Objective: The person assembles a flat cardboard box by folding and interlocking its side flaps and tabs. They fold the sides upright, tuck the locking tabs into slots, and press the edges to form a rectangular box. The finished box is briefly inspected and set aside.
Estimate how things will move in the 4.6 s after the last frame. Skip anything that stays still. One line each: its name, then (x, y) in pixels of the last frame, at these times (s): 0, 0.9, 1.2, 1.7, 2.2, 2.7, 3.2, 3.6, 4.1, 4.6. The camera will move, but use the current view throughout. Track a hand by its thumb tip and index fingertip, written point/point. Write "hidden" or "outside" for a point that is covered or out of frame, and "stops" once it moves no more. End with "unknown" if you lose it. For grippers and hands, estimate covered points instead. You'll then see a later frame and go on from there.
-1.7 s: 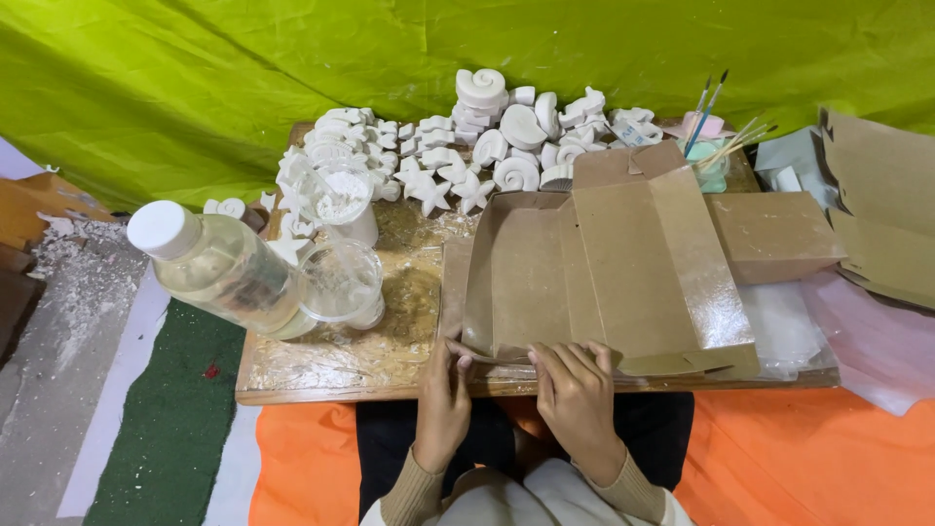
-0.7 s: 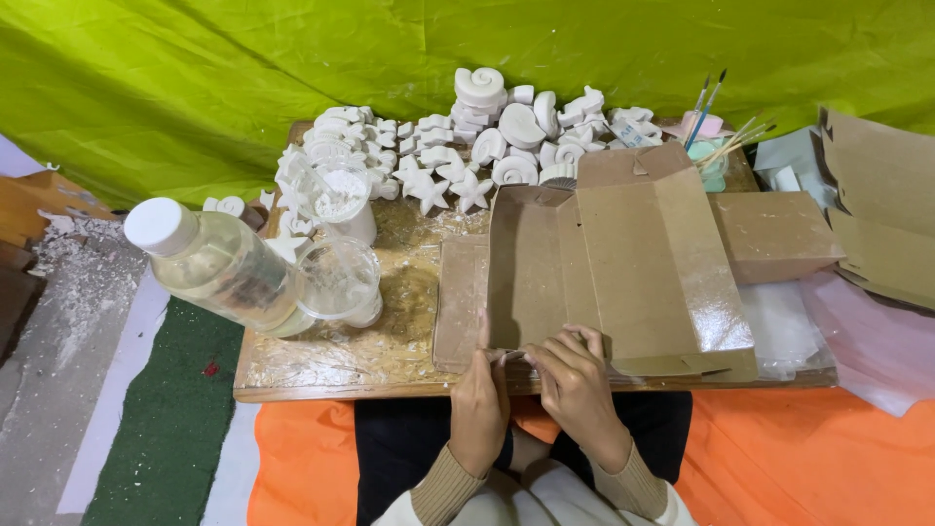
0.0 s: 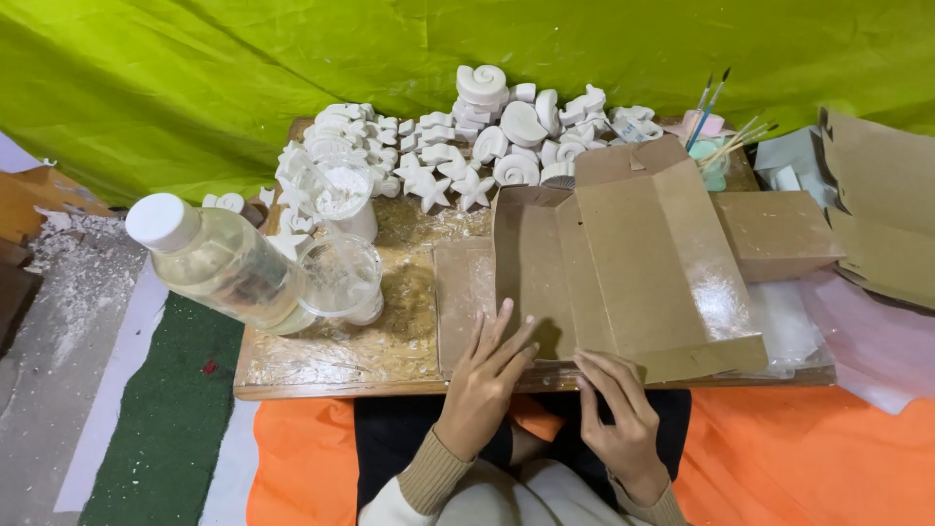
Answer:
brown cardboard folding box with lid: (614, 266) (613, 261) (615, 264) (619, 262) (612, 262) (610, 261) (611, 262) (608, 263) (612, 280) (598, 287)
left hand: (525, 363)/(536, 344) (545, 372)/(551, 339) (564, 372)/(563, 356) (560, 366)/(563, 358) (563, 363)/(563, 354) (556, 372)/(561, 352) (554, 372)/(559, 347) (554, 368)/(560, 346) (547, 373)/(473, 311) (517, 362)/(476, 316)
right hand: (580, 379)/(575, 358) (570, 370)/(568, 352) (618, 390)/(622, 374) (606, 377)/(604, 367) (597, 374)/(584, 358) (575, 367)/(571, 353) (589, 365)/(578, 344) (582, 366)/(575, 352) (584, 374)/(579, 367) (550, 372)/(549, 353)

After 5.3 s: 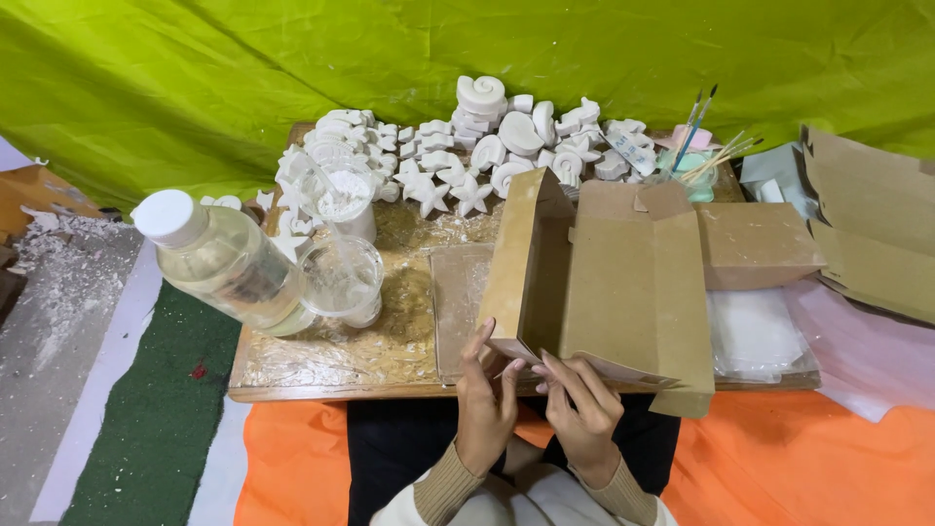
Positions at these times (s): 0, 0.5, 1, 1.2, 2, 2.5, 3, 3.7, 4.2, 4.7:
brown cardboard folding box with lid: (592, 288) (561, 283) (533, 283) (534, 279) (534, 280) (534, 278) (529, 277) (523, 278) (523, 278) (533, 278)
left hand: (516, 365)/(489, 318) (510, 403)/(472, 371) (506, 379)/(446, 323) (513, 373)/(446, 327) (572, 382)/(576, 364) (561, 358)/(553, 351) stops
right hand: (551, 368)/(543, 354) (538, 394)/(531, 398) (505, 381)/(505, 374) (520, 390)/(523, 371) (623, 400)/(622, 369) (597, 380)/(603, 369) (602, 381)/(590, 365) (579, 377)/(573, 370) (575, 380)/(572, 371) (615, 372)/(617, 362)

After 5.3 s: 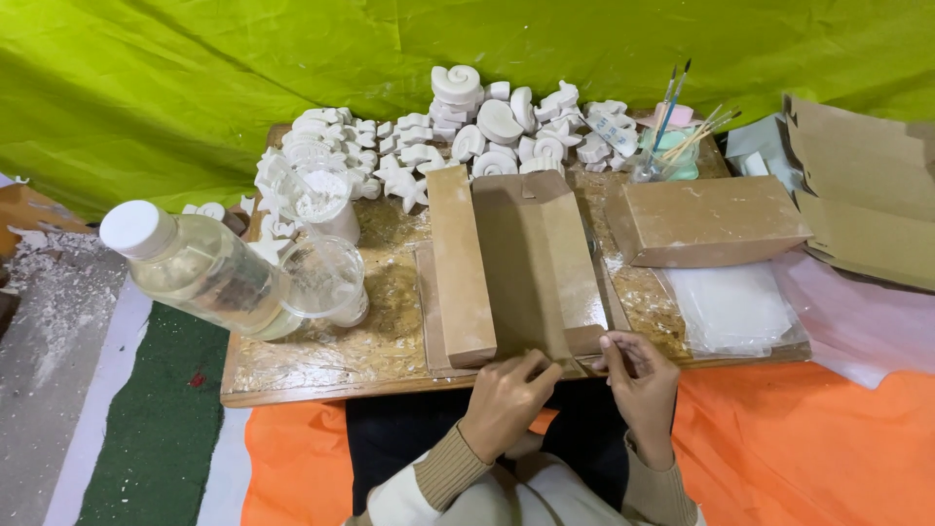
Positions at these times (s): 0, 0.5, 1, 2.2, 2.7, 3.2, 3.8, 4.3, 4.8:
left hand: (549, 373)/(552, 370) (553, 389)/(550, 393) (552, 377)/(549, 372) (560, 379)/(562, 360) (557, 368)/(560, 357) (556, 371)/(559, 362) (552, 368)/(551, 369) (551, 368)/(551, 366) (543, 364)/(549, 361)
right hand: (601, 347)/(603, 338) (571, 362)/(561, 350) (580, 358)/(561, 339) (573, 352)/(566, 340) (574, 356)/(563, 343) (575, 360)/(559, 347) (577, 370)/(569, 348) (582, 366)/(567, 349) (580, 363)/(572, 358)

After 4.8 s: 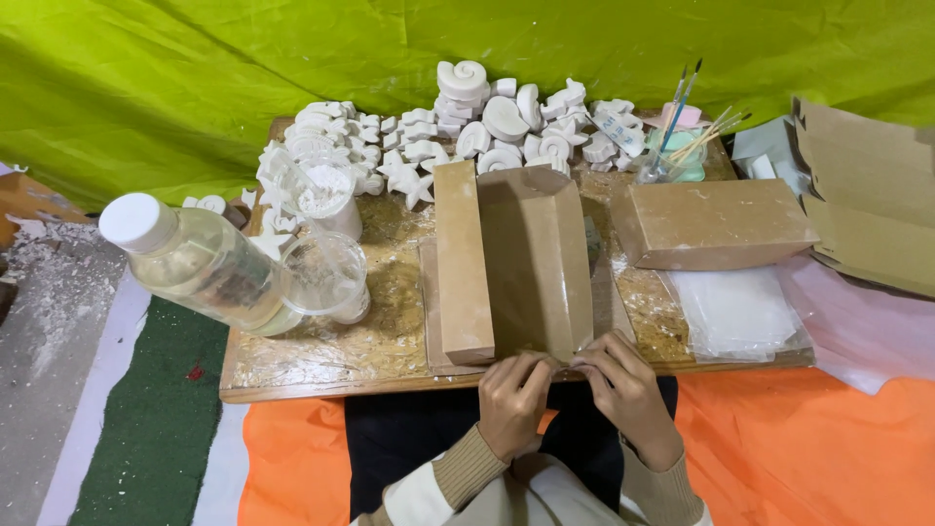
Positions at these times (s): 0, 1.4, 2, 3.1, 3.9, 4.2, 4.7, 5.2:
brown cardboard folding box with lid: (513, 264) (540, 278) stops
left hand: (547, 367)/(553, 365) (550, 395)/(557, 389) (450, 366)/(461, 358) (471, 347)/(440, 309) (478, 356)/(422, 314) (464, 350)/(434, 315) (465, 345)/(431, 312) (539, 399)/(555, 350)
right hand: (583, 367)/(576, 361) (563, 400)/(578, 383) (596, 343)/(589, 328) (559, 344)/(575, 345) (539, 360)/(533, 339) (508, 351)/(489, 332) (490, 332)/(488, 319) (576, 360)/(598, 330)

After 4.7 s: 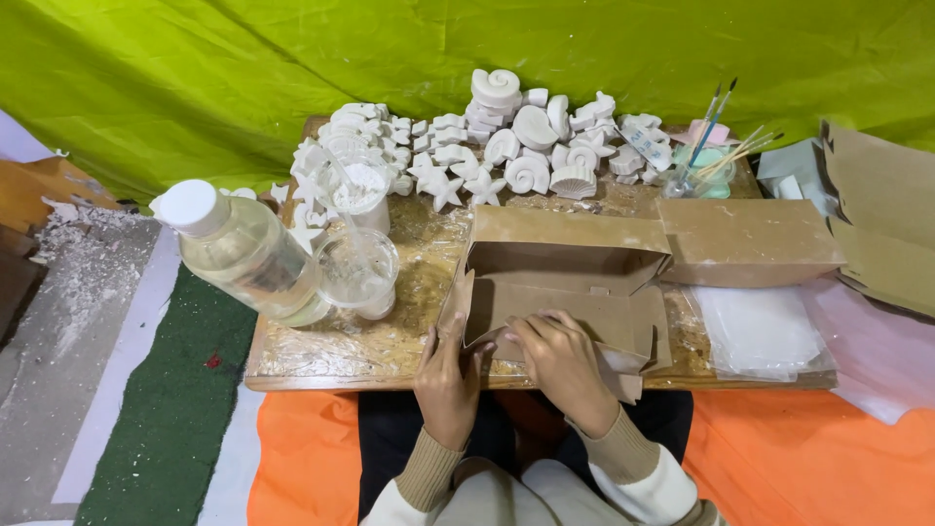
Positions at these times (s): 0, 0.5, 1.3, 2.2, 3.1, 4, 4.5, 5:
left hand: (487, 347)/(456, 313) (556, 405)/(576, 358) (565, 382)/(580, 344) (486, 371)/(492, 360) (499, 357)/(518, 327) (473, 367)/(480, 375) (491, 372)/(490, 369) (521, 371)/(513, 372)
right hand: (513, 336)/(512, 323) (596, 368)/(619, 340) (599, 360)/(631, 328) (660, 373)/(665, 327) (555, 406)/(554, 390) (554, 395)/(559, 384) (550, 389)/(552, 382) (532, 397)/(536, 405)

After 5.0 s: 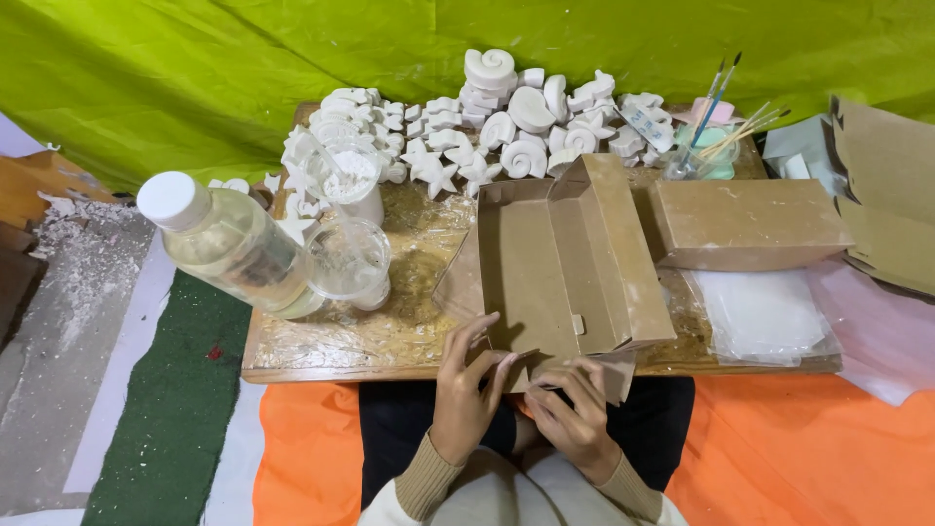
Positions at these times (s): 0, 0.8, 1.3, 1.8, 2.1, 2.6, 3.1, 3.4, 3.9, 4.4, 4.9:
left hand: (516, 360)/(509, 362) (519, 352)/(515, 351) (522, 353)/(518, 352) (517, 370)/(519, 360) (505, 376)/(525, 352) (536, 401)/(532, 355) (528, 394)/(525, 370) (527, 393)/(523, 371) (523, 401)/(521, 376) (516, 381)/(520, 369) (529, 384)/(518, 365)
right hand: (528, 386)/(532, 394) (525, 386)/(529, 399) (531, 379)/(533, 396) (528, 380)/(523, 378) (531, 377)/(525, 377) (521, 388)/(529, 378) (544, 386)/(543, 367) (543, 386)/(543, 367) (546, 382)/(538, 368) stops

